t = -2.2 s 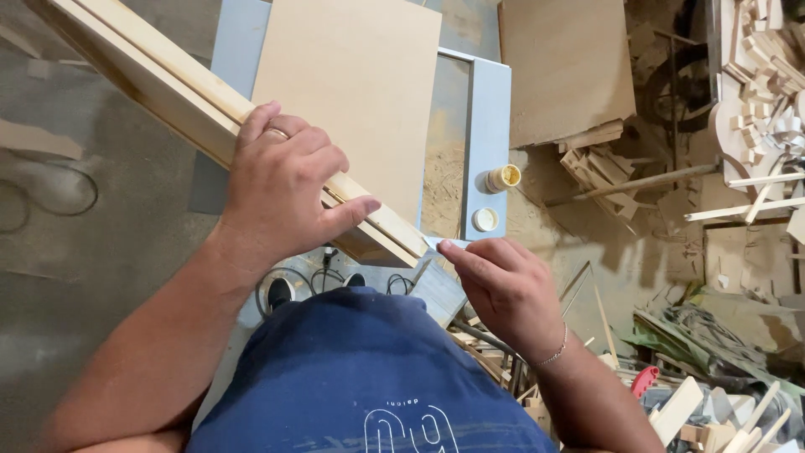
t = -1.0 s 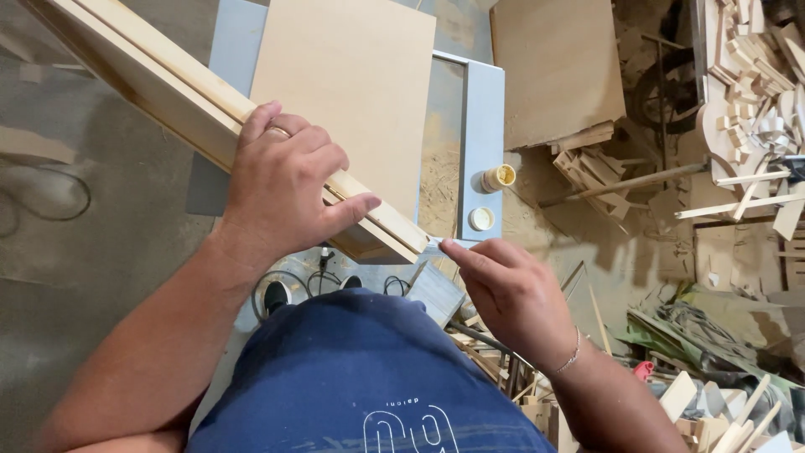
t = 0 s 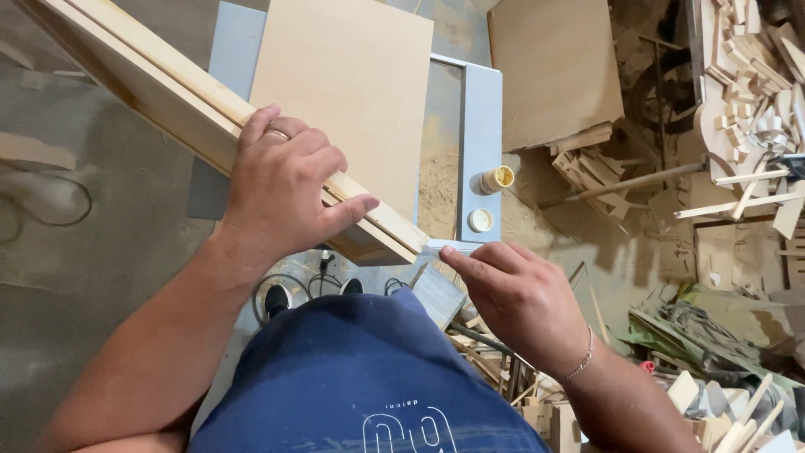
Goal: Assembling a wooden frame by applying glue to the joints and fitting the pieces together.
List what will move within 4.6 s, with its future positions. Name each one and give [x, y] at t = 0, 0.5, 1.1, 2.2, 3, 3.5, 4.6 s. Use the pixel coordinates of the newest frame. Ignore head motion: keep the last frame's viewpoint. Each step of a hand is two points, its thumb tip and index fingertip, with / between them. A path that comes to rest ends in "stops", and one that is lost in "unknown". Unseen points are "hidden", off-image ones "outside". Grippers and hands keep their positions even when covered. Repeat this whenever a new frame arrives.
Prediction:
hinged wooden frame case with white panel: [209, 121] [208, 121] [199, 103] [313, 170] [262, 102] [260, 128] [264, 133]
knife with teal handle: [448, 249] [447, 249] [448, 247] [512, 181] [491, 171] [463, 227] [460, 228]
left hand: [377, 200]/[337, 173] [374, 200]/[335, 173] [372, 202]/[336, 175] [327, 219]/[314, 180] [377, 194]/[341, 171] [379, 193]/[338, 164] [381, 193]/[338, 165]
right hand: [461, 271]/[443, 251] [462, 269]/[442, 250] [476, 260]/[455, 243] [516, 191]/[501, 183] [497, 181]/[487, 169] [473, 224]/[456, 217] [471, 229]/[453, 224]

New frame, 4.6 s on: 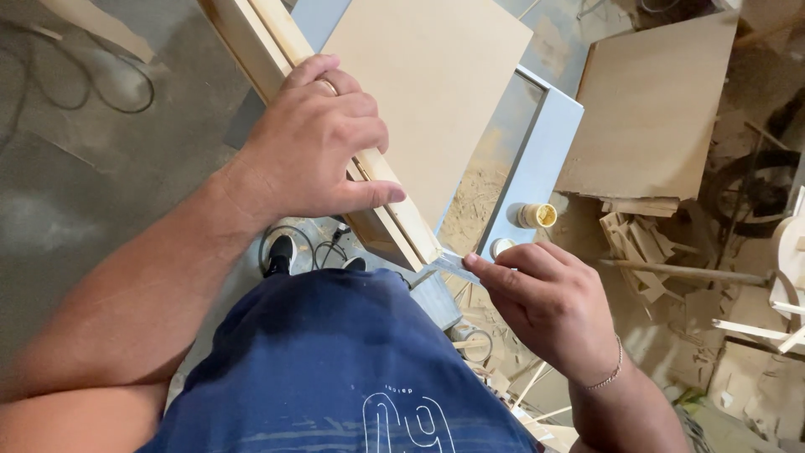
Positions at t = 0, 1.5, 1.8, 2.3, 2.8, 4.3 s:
hinged wooden frame case with white panel: [302, 94] [285, 79] [281, 70] [259, 60] [310, 88] [256, 59]
knife with teal handle: [470, 269] [460, 267] [454, 264] [467, 281] [530, 251] [544, 222]
left hand: [402, 200]/[369, 153] [396, 195]/[368, 148] [396, 195]/[370, 149] [390, 199]/[362, 156] [386, 197]/[364, 156] [386, 188]/[371, 137]
right hand: [482, 274]/[465, 263] [474, 282]/[454, 264] [469, 282]/[452, 263] [476, 268]/[473, 246] [525, 252]/[533, 240] [366, 271]/[385, 220]

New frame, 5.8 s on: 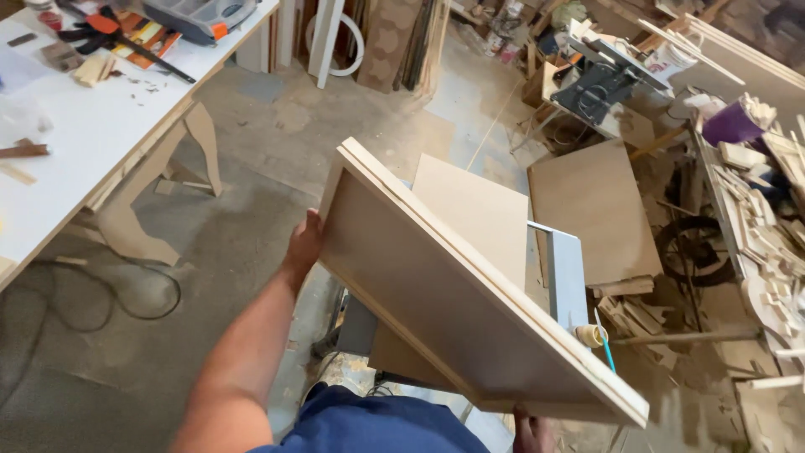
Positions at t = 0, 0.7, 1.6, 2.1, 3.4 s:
hinged wooden frame case with white panel: [447, 302] [421, 282] [463, 268] [452, 272] [454, 272]
left hand: [311, 211]/[333, 226] [326, 251]/[314, 273] [398, 333]/[391, 315] [384, 344]/[385, 334] [390, 345]/[389, 335]
right hand: [521, 403]/[520, 404] [528, 325]/[528, 333] [518, 358]/[521, 339] [495, 358]/[497, 356] [486, 357]/[486, 344]

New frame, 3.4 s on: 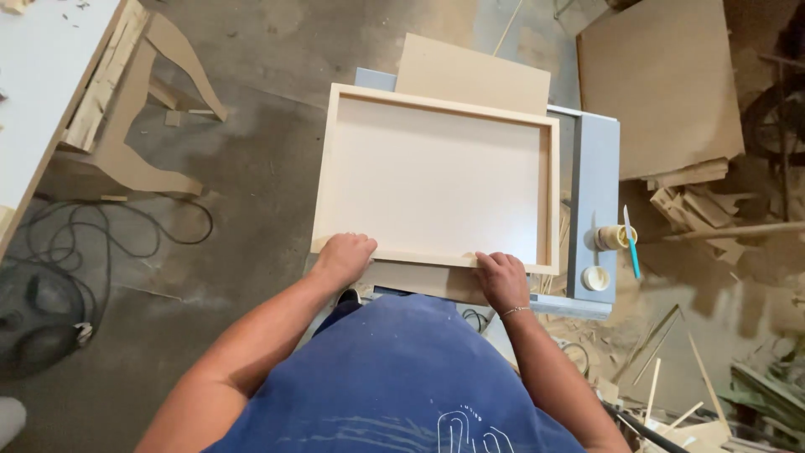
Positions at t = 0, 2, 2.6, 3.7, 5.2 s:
hinged wooden frame case with white panel: [438, 180] [420, 186] [423, 190] [407, 175] [435, 181]
knife with teal handle: [631, 244] [631, 244] [631, 244] [631, 244] [609, 305]
left hand: [369, 262]/[368, 252] [389, 16]/[368, 1] outside [350, 261]/[334, 250] [625, 264]/[613, 238]
right hand: [476, 269]/[476, 257] [465, 272]/[477, 278] [460, 288]/[477, 265] [600, 275]/[626, 268] [594, 309]/[610, 301]

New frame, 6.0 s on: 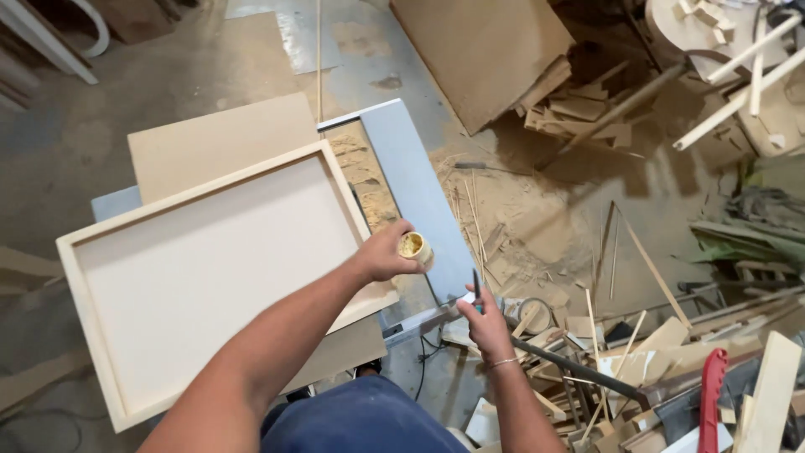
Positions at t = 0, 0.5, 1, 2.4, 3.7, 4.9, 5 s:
knife with teal handle: [478, 292] [237, 374] hidden hidden outside outside hidden
small jar of yellow wood filler: [415, 249] [232, 356] outside outside outside hidden hidden
white jar lid: [465, 301] [267, 334] outside outside outside hidden hidden
left hand: [421, 269]/[412, 238] [201, 367]/[229, 343] outside outside outside outside outside
right hand: [458, 301]/[465, 288] [273, 348]/[273, 320] outside outside outside outside outside

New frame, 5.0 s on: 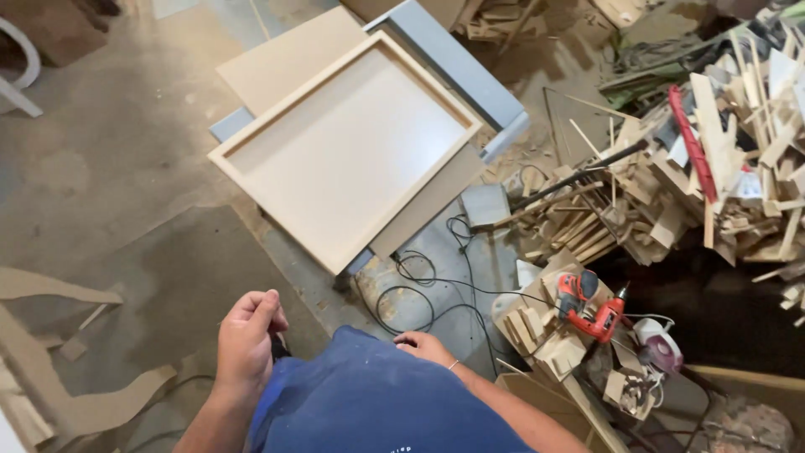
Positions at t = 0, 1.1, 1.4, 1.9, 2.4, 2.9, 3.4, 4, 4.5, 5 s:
hinged wooden frame case with white panel: [348, 148] [348, 148] [348, 148] [353, 161] [337, 143] [338, 135] [339, 148] [346, 149] [368, 124] [363, 116]
rectangular MDF sheet: [289, 60] [289, 60] [300, 53] [336, 56] [391, 54] [393, 43] [387, 48] [424, 86] [454, 65] [446, 61]
left hand: [271, 292]/[274, 312] [400, 251]/[395, 270] [384, 255]/[392, 267] [337, 273]/[352, 289] [293, 216]/[267, 224] [405, 252]/[388, 247] [413, 247]/[377, 237] [371, 264]/[340, 232] [373, 238]/[341, 216] [386, 212]/[368, 207]
right hand: [397, 347]/[393, 340] [485, 170]/[490, 160] [479, 151]/[487, 156] [472, 210]/[480, 213] [430, 270]/[424, 271] [487, 109]/[487, 120] [445, 87]/[442, 90] [471, 128]/[470, 133] [490, 112]/[499, 126] [474, 125]/[482, 129]

